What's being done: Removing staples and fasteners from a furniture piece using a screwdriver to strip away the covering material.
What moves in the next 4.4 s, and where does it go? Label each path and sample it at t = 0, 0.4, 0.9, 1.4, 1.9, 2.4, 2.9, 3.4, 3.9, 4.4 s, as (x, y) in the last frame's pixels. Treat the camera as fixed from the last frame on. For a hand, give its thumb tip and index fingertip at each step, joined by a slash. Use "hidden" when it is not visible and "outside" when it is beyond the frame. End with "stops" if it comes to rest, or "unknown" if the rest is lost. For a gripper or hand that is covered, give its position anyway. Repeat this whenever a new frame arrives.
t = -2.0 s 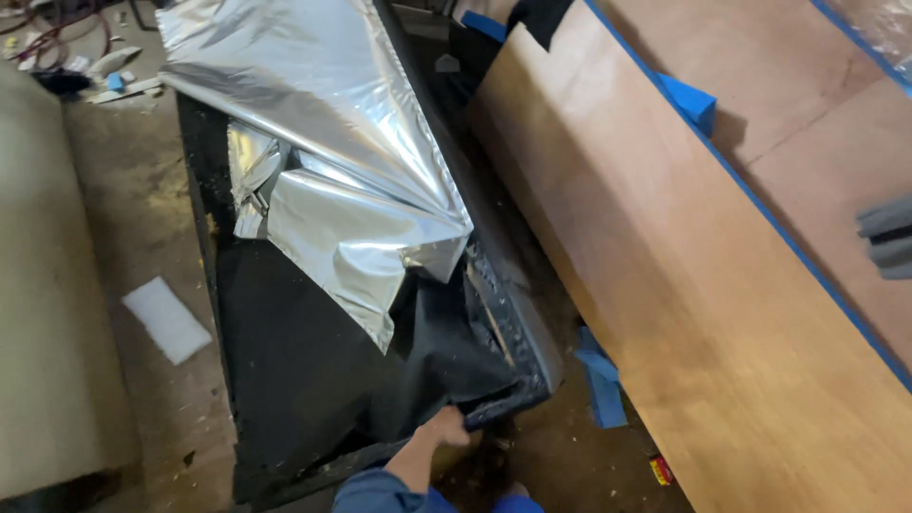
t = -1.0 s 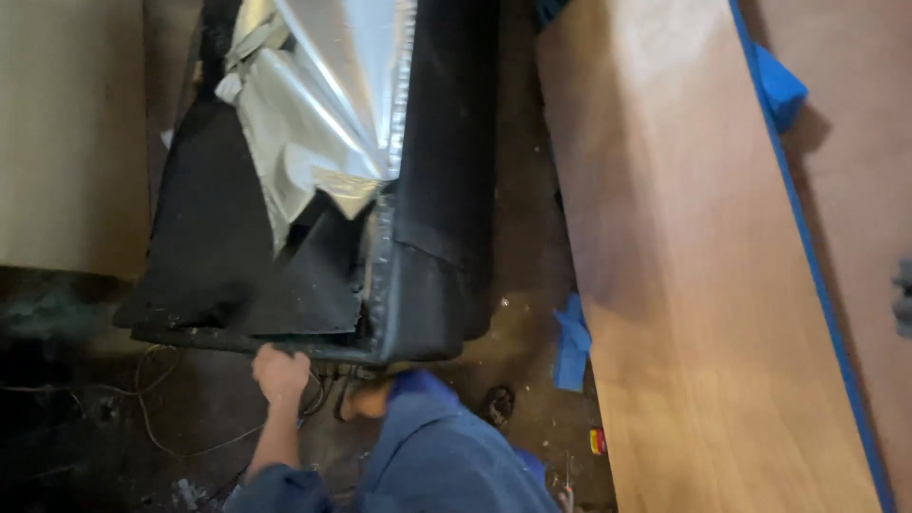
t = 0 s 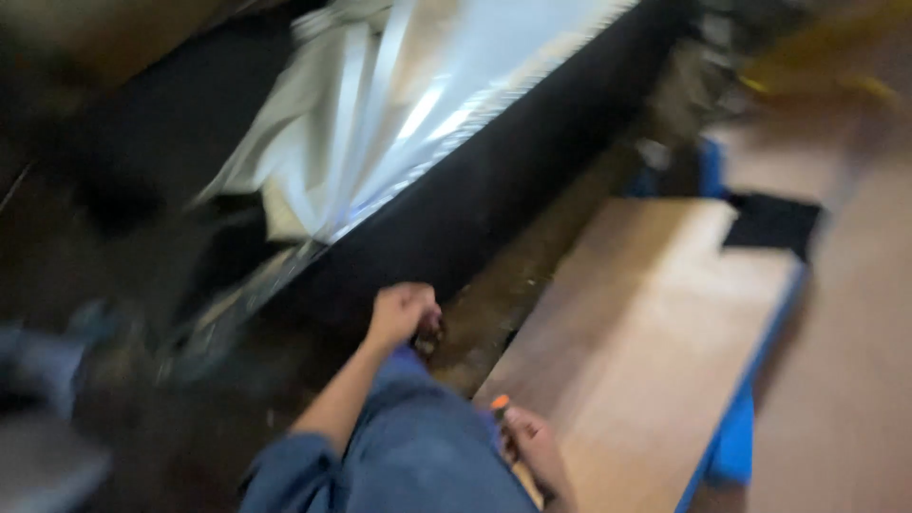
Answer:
orange and gray screwdriver: (500, 406) (540, 272) (410, 199) (376, 199) (393, 227) (391, 196) (401, 203) (408, 199) (406, 184) (414, 206)
left hand: (431, 298)/(436, 309) (329, 237)/(297, 243) (255, 244)/(277, 263) (255, 249)/(282, 262) stops
right hand: (510, 412)/(500, 433) (553, 285)/(550, 282) (425, 197)/(407, 193) (386, 196)/(367, 198) (403, 227)/(389, 224) (401, 191)/(385, 192) (409, 199)/(399, 203) (414, 191)/(418, 205) (417, 181)/(401, 181) (425, 204)/(409, 202)

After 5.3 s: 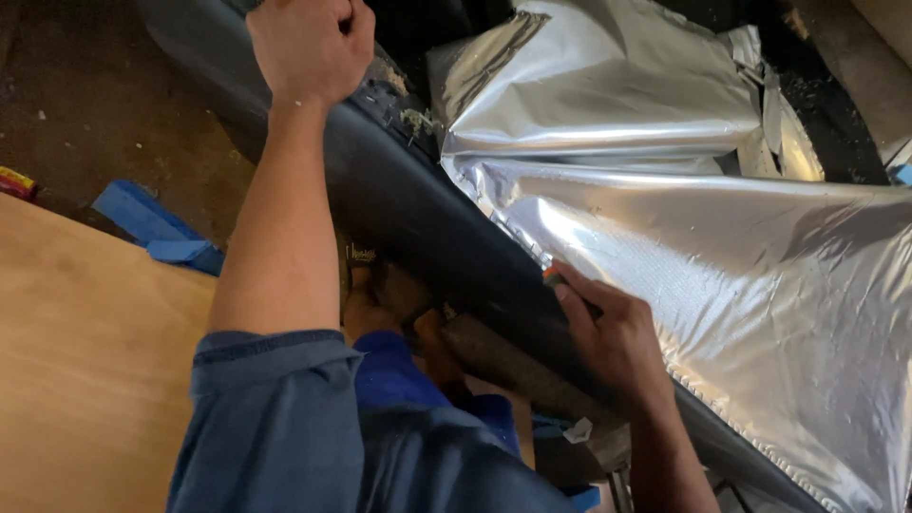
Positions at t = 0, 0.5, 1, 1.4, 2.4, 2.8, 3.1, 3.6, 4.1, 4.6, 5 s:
orange and gray screwdriver: (550, 274) (543, 275) (483, 280) (783, 426) (810, 417) (809, 417) (802, 416) (813, 423) stops
silver covering sheet: (691, 221) (691, 221) (691, 221) (691, 221) (740, 268) (738, 276) (733, 284) (732, 277) (734, 281) (747, 293) (751, 294)
left hand: outside/(341, 48) outside/(345, 49) outside/(330, 44) (463, 177)/(441, 162) (538, 213)/(522, 223) (534, 207)/(513, 213) (549, 208)/(534, 207) (568, 234)/(547, 252) (590, 239)/(576, 245) (608, 255)/(581, 246) (619, 278)/(585, 313)
right hand: (561, 292)/(556, 263) (555, 295)/(551, 264) (499, 291)/(469, 296) (770, 410)/(735, 403) (804, 411)/(795, 411) (801, 412)/(796, 413) (795, 410)/(792, 412) (807, 418)/(802, 418) (806, 417)/(798, 416) (808, 419)/(804, 416) (808, 419)/(809, 417)

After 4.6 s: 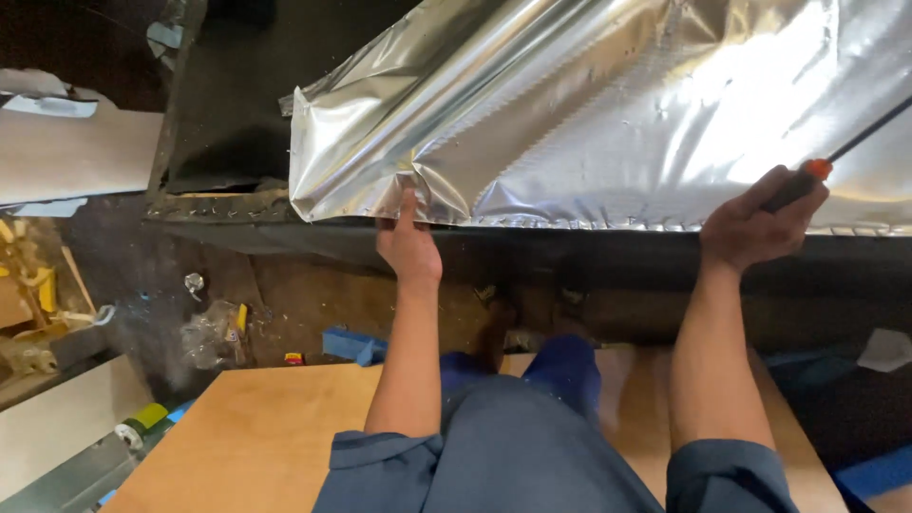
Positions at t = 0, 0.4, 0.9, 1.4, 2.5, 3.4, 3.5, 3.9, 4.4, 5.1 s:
orange and gray screwdriver: (817, 170) (818, 169) (810, 173) (812, 174) (809, 164) outside outside outside outside outside
silver covering sheet: (584, 114) (587, 112) (589, 115) (604, 121) (674, 116) (726, 123) (722, 126) (763, 125) (737, 128) (749, 134)
left hand: (414, 194)/(404, 201) (448, 199)/(447, 242) (463, 178)/(463, 181) (518, 197)/(507, 189) (590, 205)/(584, 196) (614, 192)/(605, 196) (637, 190)/(600, 189) (643, 192)/(623, 191) (668, 203)/(610, 182) (683, 193)/(635, 195)
right hand: (792, 173)/(800, 171) (791, 173)/(805, 168) (787, 174)/(804, 173) (789, 176)/(789, 178) (787, 167)/(791, 173) outside outside outside outside outside

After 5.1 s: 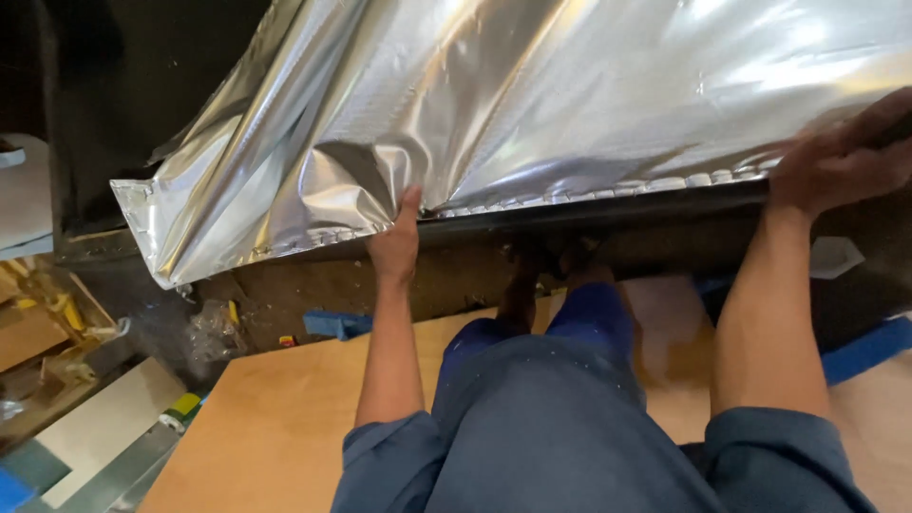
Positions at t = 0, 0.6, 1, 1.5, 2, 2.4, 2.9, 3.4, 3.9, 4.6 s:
orange and gray screwdriver: (895, 133) outside (516, 238) (416, 235) (414, 240) (409, 239) (402, 243) (465, 240) (427, 238) (458, 232)
silver covering sheet: (520, 100) (494, 102) (417, 124) (442, 98) (466, 81) (420, 104) (488, 71) (447, 94) (422, 105) (415, 105)
left hand: (419, 188)/(403, 188) (394, 192)/(354, 181) (342, 193)/(367, 172) (368, 186)/(383, 165) (397, 182)/(399, 163) (359, 194)/(360, 155) (420, 178)/(416, 155) (379, 189)/(376, 172) (362, 191)/(360, 174) (351, 192)/(354, 181)
right hand: (903, 105)/(880, 118) outside (547, 251)/(540, 244) (425, 248)/(415, 223) (422, 255)/(413, 230) (414, 254)/(410, 225) (409, 259)/(402, 232) (473, 246)/(462, 235) (439, 251)/(422, 228) (468, 242)/(458, 220)

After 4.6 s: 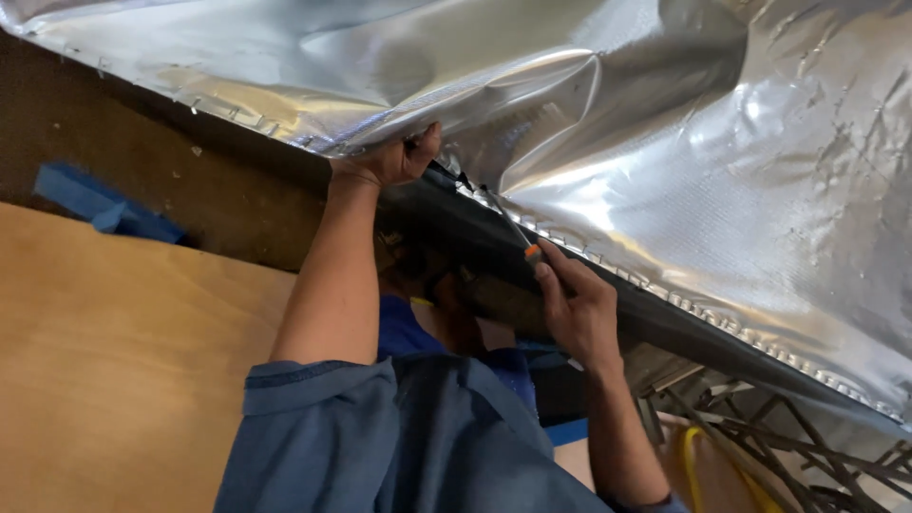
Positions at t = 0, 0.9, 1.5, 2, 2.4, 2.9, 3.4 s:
orange and gray screwdriver: (533, 252) (515, 252) (552, 255) (515, 259) (508, 254) (531, 256) (523, 256)
left hand: (445, 138)/(427, 119) (455, 137)/(421, 117) (449, 143)/(433, 94) (431, 137)/(420, 115) (448, 138)/(425, 121) (444, 145)/(430, 118) (435, 141)/(424, 109)
right hand: (541, 269)/(540, 242) (525, 264)/(521, 241) (557, 272)/(555, 247) (526, 262)/(509, 268) (516, 262)/(506, 267) (550, 250)/(536, 284) (534, 252)/(496, 265)

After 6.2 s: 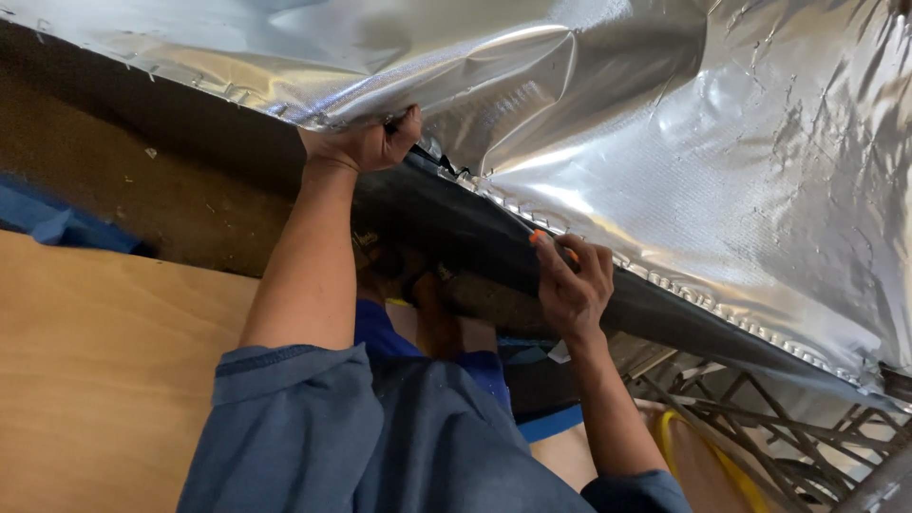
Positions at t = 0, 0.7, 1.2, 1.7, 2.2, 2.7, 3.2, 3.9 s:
orange and gray screwdriver: (537, 238) (532, 236) (533, 234) (523, 238) (739, 284) (766, 310) (780, 315) (784, 318)
silver covering sheet: (559, 100) (558, 100) (560, 101) (559, 104) (558, 106) (596, 129) (612, 135) (623, 138)
left hand: (416, 128)/(409, 97) (416, 134)/(413, 114) (385, 109)/(400, 98) (425, 131)/(408, 107) (414, 120)/(397, 98) (475, 176)/(440, 157) (494, 197)/(485, 198) (516, 192)/(509, 189)
right hand: (547, 248)/(538, 242) (542, 247)/(533, 241) (544, 244)/(536, 238) (531, 255)/(525, 233) (711, 283)/(719, 289) (785, 298)/(755, 308) (796, 299)/(762, 318) (806, 305)/(768, 316)

